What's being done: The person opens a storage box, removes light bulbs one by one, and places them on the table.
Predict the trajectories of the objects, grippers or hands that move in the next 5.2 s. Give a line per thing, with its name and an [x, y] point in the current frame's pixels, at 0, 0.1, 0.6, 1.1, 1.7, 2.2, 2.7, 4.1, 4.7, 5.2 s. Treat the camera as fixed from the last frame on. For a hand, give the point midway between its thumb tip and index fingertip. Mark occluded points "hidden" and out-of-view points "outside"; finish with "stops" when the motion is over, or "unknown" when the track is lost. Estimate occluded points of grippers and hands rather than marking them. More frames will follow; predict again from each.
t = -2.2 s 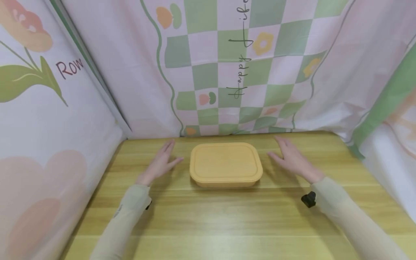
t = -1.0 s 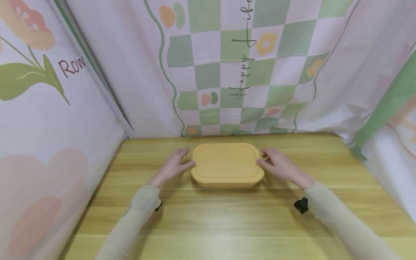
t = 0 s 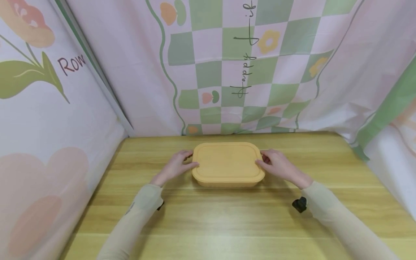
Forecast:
yellow box lid: [228, 162] [228, 162] [228, 162] [228, 161] [228, 160] [228, 159] [227, 157] [199, 162] [180, 164] [167, 167]
right hand: [267, 162] [267, 162] [267, 161] [268, 161] [267, 159] [268, 157] [265, 153] [238, 162] [220, 163] [209, 166]

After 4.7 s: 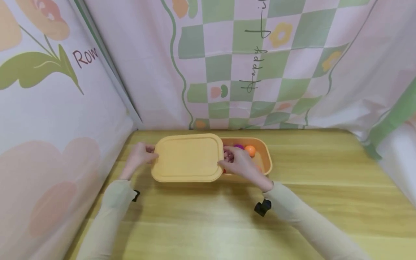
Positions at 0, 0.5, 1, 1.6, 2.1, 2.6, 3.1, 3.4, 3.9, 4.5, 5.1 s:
yellow box lid: [188, 157] [175, 160] [159, 166] [152, 173] [155, 169] stops
left hand: [166, 153] [152, 156] [136, 161] [128, 166] [135, 163] [137, 158] [136, 158] [136, 157] [138, 155] [165, 142] [193, 144]
right hand: [228, 158] [217, 160] [200, 166] [190, 178] [191, 175] [192, 173] [193, 171] [194, 172] [193, 171] [193, 163] [222, 156]

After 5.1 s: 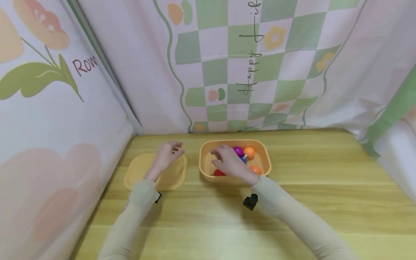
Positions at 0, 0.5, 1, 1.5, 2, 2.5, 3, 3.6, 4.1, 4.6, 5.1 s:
orange light bulb: [255, 170] [255, 170] [255, 170] [255, 170] [252, 171] [251, 170] [254, 166] [261, 157] [270, 149] [279, 148] [285, 151]
left hand: [192, 147] [204, 151] [210, 154] [213, 153] stops
right hand: [221, 158] [241, 156] [254, 164] [258, 169] [261, 171] [259, 170] [262, 166] [268, 157] [277, 150] [286, 148] [292, 150]

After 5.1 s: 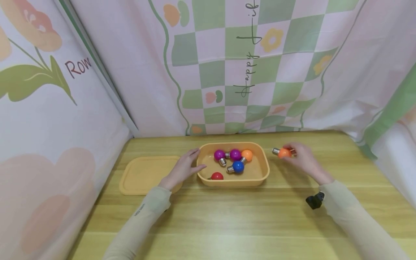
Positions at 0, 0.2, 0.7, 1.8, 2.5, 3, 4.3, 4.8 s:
right hand: [290, 152] [291, 152] [292, 152] [293, 153] [294, 153] [295, 153] [295, 150] [287, 144]

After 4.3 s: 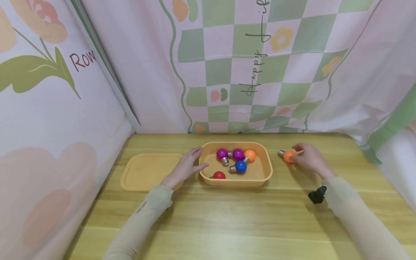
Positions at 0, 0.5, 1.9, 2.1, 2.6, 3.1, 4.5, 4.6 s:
blue light bulb: [240, 167] [240, 167] [240, 167] [240, 167] [240, 166] [239, 166] [250, 159] [252, 158]
right hand: [299, 152] [291, 145] [254, 160] [251, 161] [249, 165] [248, 167] [258, 160] [260, 160]

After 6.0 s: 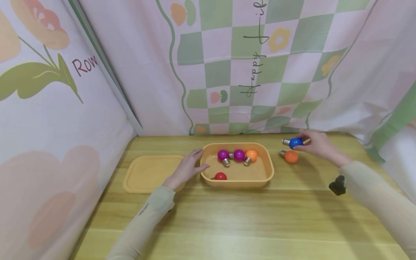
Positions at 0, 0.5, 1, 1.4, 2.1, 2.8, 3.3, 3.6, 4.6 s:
blue light bulb: [295, 144] [303, 147] [304, 151] [303, 153] [302, 153] [302, 154] [302, 154] [302, 154] hidden
right hand: [303, 144] [311, 146] [313, 151] [312, 152] [313, 151] [314, 148] [311, 141] [299, 140] [265, 147]

